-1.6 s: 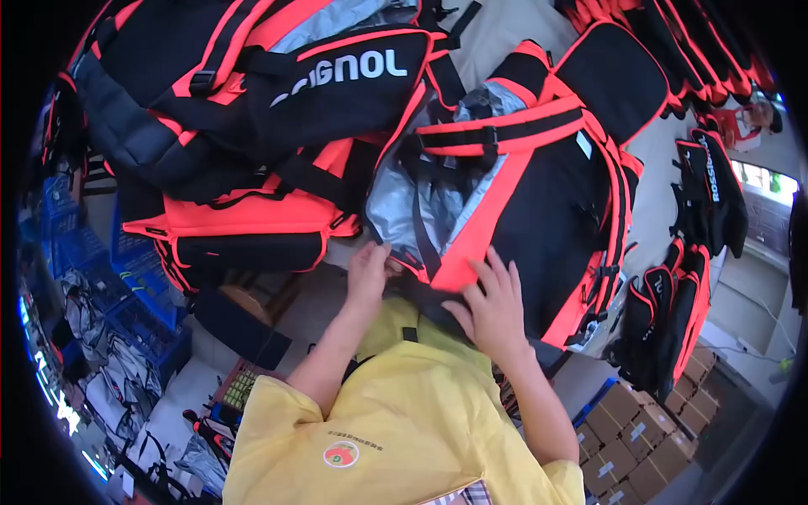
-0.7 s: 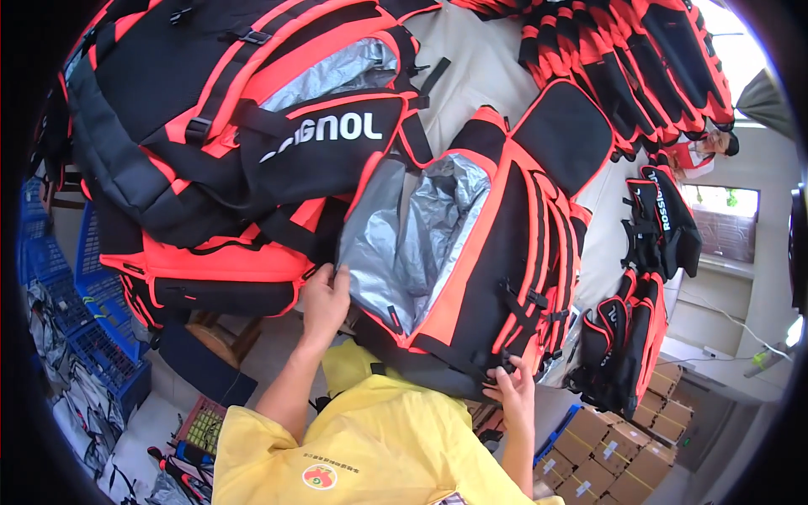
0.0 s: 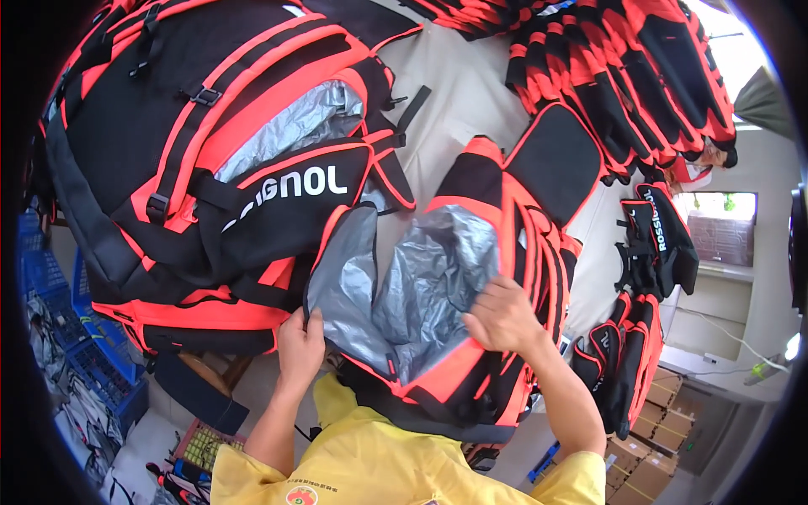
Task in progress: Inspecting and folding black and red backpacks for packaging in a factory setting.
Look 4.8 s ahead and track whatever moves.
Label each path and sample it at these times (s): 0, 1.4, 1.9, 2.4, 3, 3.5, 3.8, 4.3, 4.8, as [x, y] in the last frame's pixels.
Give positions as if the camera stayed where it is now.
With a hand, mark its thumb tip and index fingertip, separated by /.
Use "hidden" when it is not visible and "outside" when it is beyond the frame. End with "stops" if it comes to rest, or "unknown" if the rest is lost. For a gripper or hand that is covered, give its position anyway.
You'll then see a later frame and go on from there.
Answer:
black and red backpack with silver-lined flaps: [473, 297] [505, 287] [505, 298] [489, 293] [488, 283] [490, 293] [505, 291] stops
left hand: [318, 308]/[313, 325] [475, 224]/[504, 248] [498, 254]/[494, 265] [343, 286]/[334, 248] [324, 272]/[312, 245] [321, 268]/[310, 238] [330, 266]/[320, 236] [496, 230]/[499, 200] [457, 255]/[466, 220]
right hand: [465, 317]/[486, 321] [511, 364]/[523, 371] [511, 363]/[520, 371] [433, 298]/[444, 296] [403, 293]/[409, 279] [403, 287]/[408, 277] [483, 303]/[486, 290] [447, 353]/[472, 325] [576, 251]/[574, 250]

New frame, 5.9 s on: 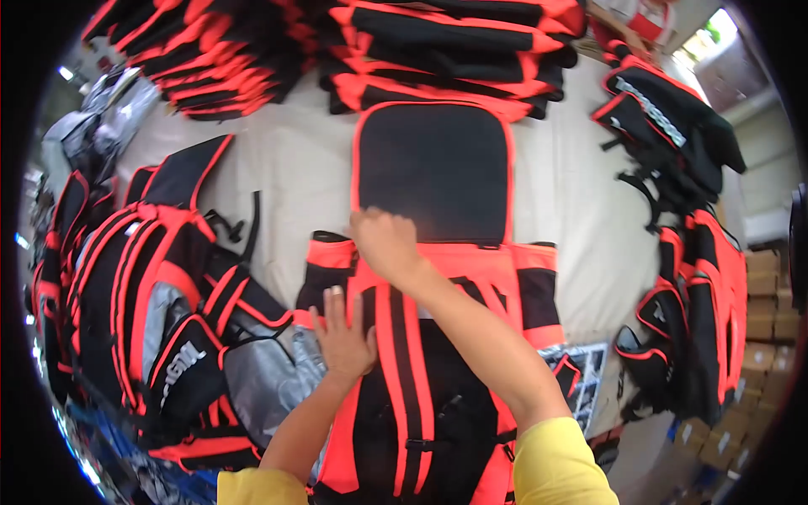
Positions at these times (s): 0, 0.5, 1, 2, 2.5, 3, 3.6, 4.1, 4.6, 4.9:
black and red backpack with silver-lined flaps: [429, 347] [436, 374] [435, 383] [419, 391] [431, 381] [435, 395] [397, 398] stops
small black thread snips with orange cord: [620, 383] [620, 383] [620, 383] [620, 383] [620, 383] [626, 397] [405, 389] [420, 389] [429, 381] [432, 376]
left hand: [374, 329]/[356, 294] [376, 326]/[360, 293] [376, 318]/[359, 286] [370, 321]/[353, 289] [343, 341]/[320, 316] [368, 361]/[373, 368] [369, 364]/[379, 377] [370, 361]/[384, 371] [369, 360]/[385, 363] [384, 354]/[396, 363]
right hand: [366, 227]/[372, 226] [498, 343]/[489, 344] [502, 343]/[504, 347] [500, 334]/[500, 339] [577, 356]/[580, 342] [622, 389]/[616, 393] [393, 395]/[409, 389] [404, 393]/[421, 386] [411, 383]/[417, 373] [406, 388]/[418, 380]

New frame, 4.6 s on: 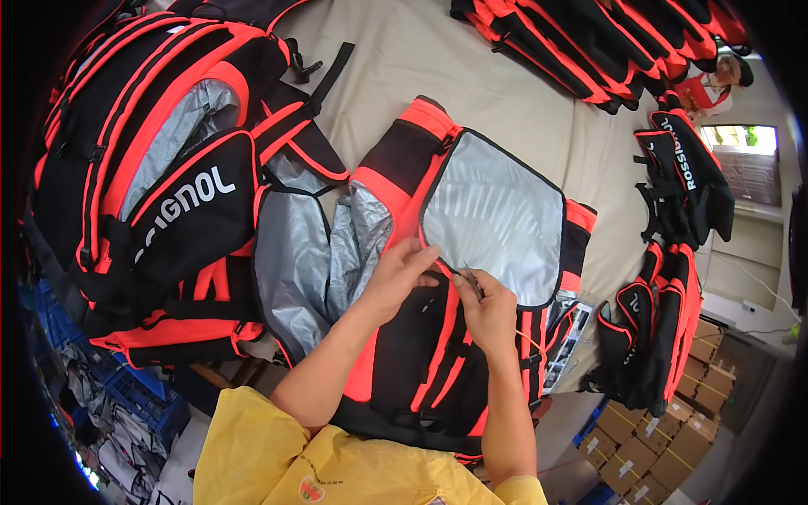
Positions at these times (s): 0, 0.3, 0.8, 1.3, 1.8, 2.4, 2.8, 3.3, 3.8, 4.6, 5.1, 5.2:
black and red backpack with silver-lined flaps: [442, 290] [441, 290] [440, 293] [441, 294] [441, 293] [453, 288] [450, 288] [454, 287] [461, 287] [463, 288] [460, 292] [460, 294]
small black thread snips with orange cord: [472, 282] [476, 277] [452, 271] [457, 276] [467, 277] [463, 298] [458, 302] [464, 300] [489, 307] [590, 381] [608, 407] [584, 370]
left hand: [431, 243]/[438, 253] [443, 242]/[446, 255] [440, 242]/[443, 259] [439, 242]/[441, 256] [439, 242]/[442, 255] [433, 260]/[434, 273] [432, 260]/[439, 273] [432, 258]/[439, 271] [435, 265]/[434, 235] [439, 250]/[430, 265] [423, 240]/[413, 253] [415, 240]/[406, 252]
right hand: [461, 278]/[467, 270] [457, 282]/[463, 278] [454, 282]/[464, 268] [461, 287]/[469, 277] [469, 286]/[477, 276] [457, 300]/[474, 297] [445, 298]/[463, 291] [452, 301]/[469, 293] [476, 303]/[498, 290] [587, 372]/[596, 372] [610, 398]/[611, 398] [580, 367]/[584, 368]

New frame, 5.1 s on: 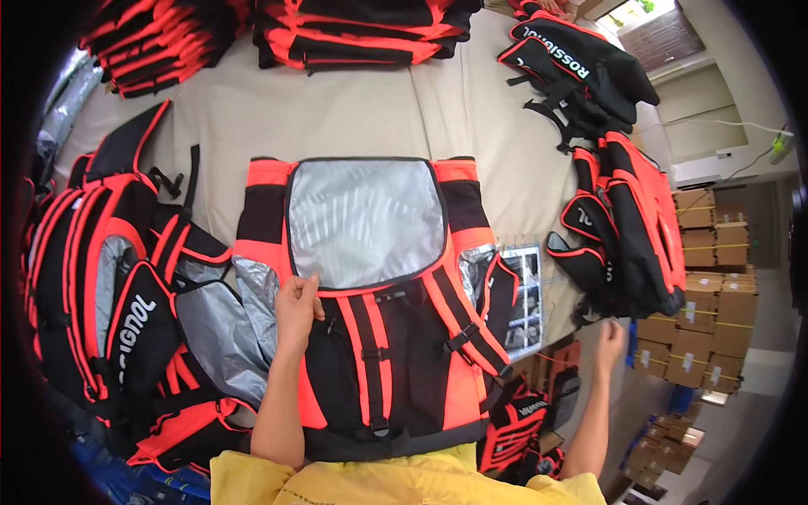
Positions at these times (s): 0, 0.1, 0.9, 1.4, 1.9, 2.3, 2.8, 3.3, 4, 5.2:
black and red backpack with silver-lined flaps: [372, 303] [374, 304] [374, 287] [372, 289] [361, 284] [360, 285] [355, 287] [348, 317] [372, 305] [397, 340]
small black thread snips with orange cord: [611, 331] [569, 307] [548, 298] stops
left hand: [314, 275]/[313, 290] [307, 279]/[307, 291] [331, 266]/[307, 235] [353, 287]/[325, 266] [409, 397]/[367, 346] [252, 210]/[265, 199] [241, 226]/[274, 201] [229, 209]/[246, 195] [343, 387]/[325, 361] [349, 421]/[364, 377]
right hand: [608, 321]/[610, 320] [562, 307]/[568, 305] [682, 328]/[660, 258] [400, 264]/[406, 224] [386, 272]/[388, 249] [391, 277]/[391, 250] [397, 276]/[394, 249] [393, 262]/[389, 237] [449, 346]/[469, 304] [428, 376]/[420, 358]

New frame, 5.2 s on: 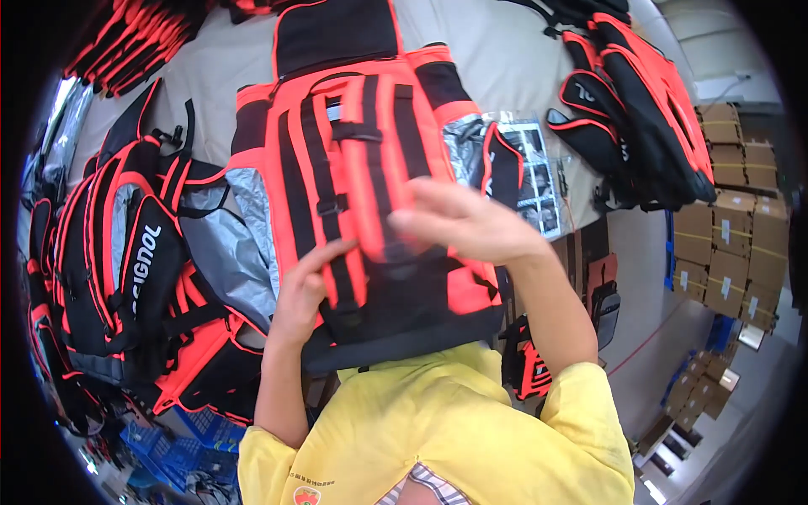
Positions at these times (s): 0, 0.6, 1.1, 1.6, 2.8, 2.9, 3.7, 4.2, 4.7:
black and red backpack with silver-lined flaps: [366, 189] [401, 204] [378, 204] [354, 202] [356, 193] [370, 192] [355, 256] [386, 289] [435, 277]
left hand: [312, 277]/[346, 247] [327, 196]/[344, 218] [311, 208]/[321, 222] [339, 122]/[314, 156] [263, 237]/[263, 230] [228, 261]/[234, 260] [244, 374]/[224, 365] [147, 372]/[147, 361] [423, 287]/[403, 214]
right hand: [399, 222]/[399, 214] [415, 336]/[404, 312] [491, 324]/[494, 317] [408, 293]/[407, 280] [642, 183]/[617, 167] [688, 234]/[685, 204] [640, 225]/[643, 202] [634, 230]/[634, 209] [632, 395]/[619, 397]

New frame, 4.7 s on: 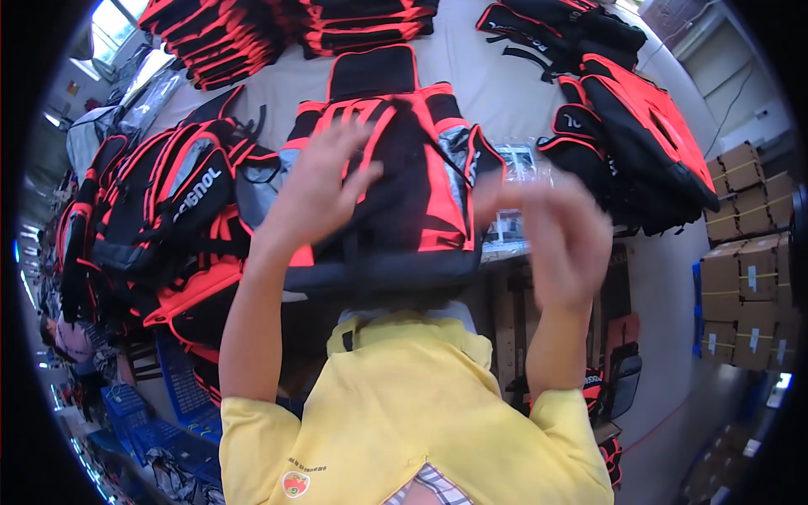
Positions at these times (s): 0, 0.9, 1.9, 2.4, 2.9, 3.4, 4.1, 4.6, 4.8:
black and red backpack with silver-lined flaps: [385, 177] [382, 182] [408, 174] [404, 159] [399, 155] [416, 163] [398, 185] [375, 192] [382, 186]
left hand: [376, 182]/[366, 127] [377, 303]/[383, 256] [460, 199]/[440, 191] [433, 203]/[431, 211] [407, 191]/[415, 195] [442, 190]/[428, 186] [346, 257]/[342, 243] [333, 310]/[310, 280] [347, 309]/[340, 280]
right hand: [529, 206]/[502, 194] [443, 378]/[414, 359] [502, 269]/[507, 259] [504, 274]/[495, 268] [504, 285]/[490, 271] [497, 262]/[487, 268] [508, 256]/[502, 259] [513, 279]/[492, 285] [516, 248]/[505, 264]

